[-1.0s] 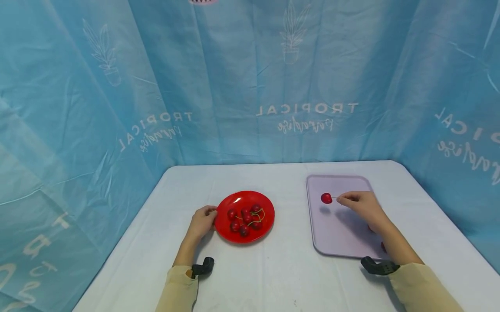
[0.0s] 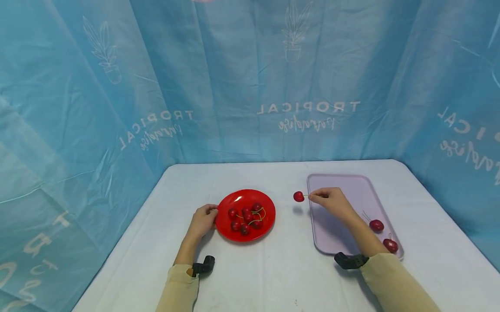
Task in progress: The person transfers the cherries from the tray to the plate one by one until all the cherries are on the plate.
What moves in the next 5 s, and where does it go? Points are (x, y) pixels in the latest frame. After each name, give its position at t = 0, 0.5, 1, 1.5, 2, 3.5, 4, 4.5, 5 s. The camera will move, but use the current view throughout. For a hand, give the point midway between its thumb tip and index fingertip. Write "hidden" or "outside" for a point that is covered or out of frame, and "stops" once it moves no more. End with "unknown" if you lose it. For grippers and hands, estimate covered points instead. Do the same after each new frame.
red cherry: (298, 197) (285, 200) (272, 205) (262, 214) stops
right hand: (311, 197) (296, 201) (282, 205) (272, 213) (276, 212) (300, 209) (313, 206) (331, 202) (348, 199)

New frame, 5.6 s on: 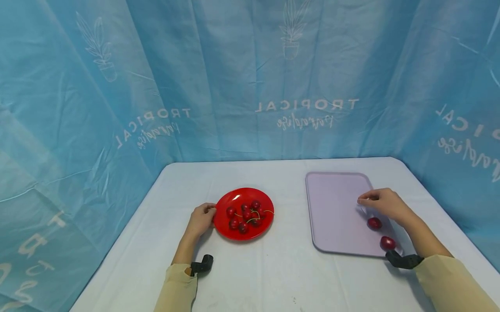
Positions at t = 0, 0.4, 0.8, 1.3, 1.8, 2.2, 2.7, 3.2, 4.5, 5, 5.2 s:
red cherry: (374, 223) (374, 223) (374, 223) (370, 224) (369, 221) (360, 217) (348, 217) (336, 213) (305, 209) (293, 208) (287, 209)
right hand: (360, 201) (361, 205) (361, 209) (361, 210) (359, 206) (353, 202) (341, 201) (328, 199) (300, 195) (288, 194) (283, 195)

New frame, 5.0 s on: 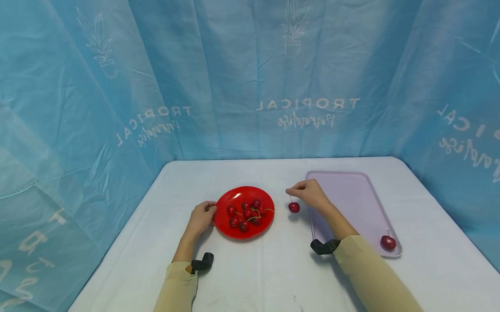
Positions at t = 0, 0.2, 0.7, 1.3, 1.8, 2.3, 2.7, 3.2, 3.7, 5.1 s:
red cherry: (294, 207) (288, 208) (276, 205) (268, 208) (266, 208) stops
right hand: (289, 193) (283, 194) (273, 191) (267, 195) (269, 193) (276, 196) (283, 196) (291, 196) (300, 198) (330, 201)

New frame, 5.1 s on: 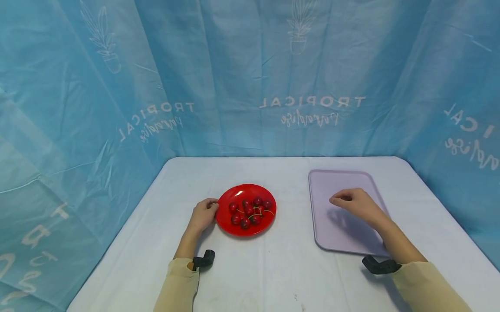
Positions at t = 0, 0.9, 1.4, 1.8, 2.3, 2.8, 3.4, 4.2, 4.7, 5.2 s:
red cherry: (391, 243) (391, 243) (391, 243) (391, 243) (391, 243) (390, 243) (397, 245) (375, 235) (363, 227) (350, 225)
right hand: (333, 200) (357, 206) (370, 214) (384, 219) (395, 228) (394, 232) (392, 232) (372, 221) (361, 214) (348, 212)

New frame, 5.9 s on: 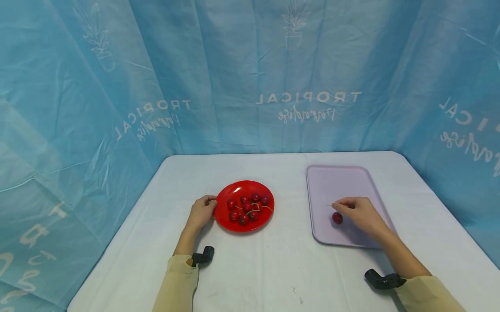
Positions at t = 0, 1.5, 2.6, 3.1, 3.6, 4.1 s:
red cherry: (337, 218) (310, 213) (285, 207) (275, 208) (266, 208) (264, 210)
right hand: (334, 206) (308, 202) (282, 196) (272, 197) (264, 198) (264, 200)

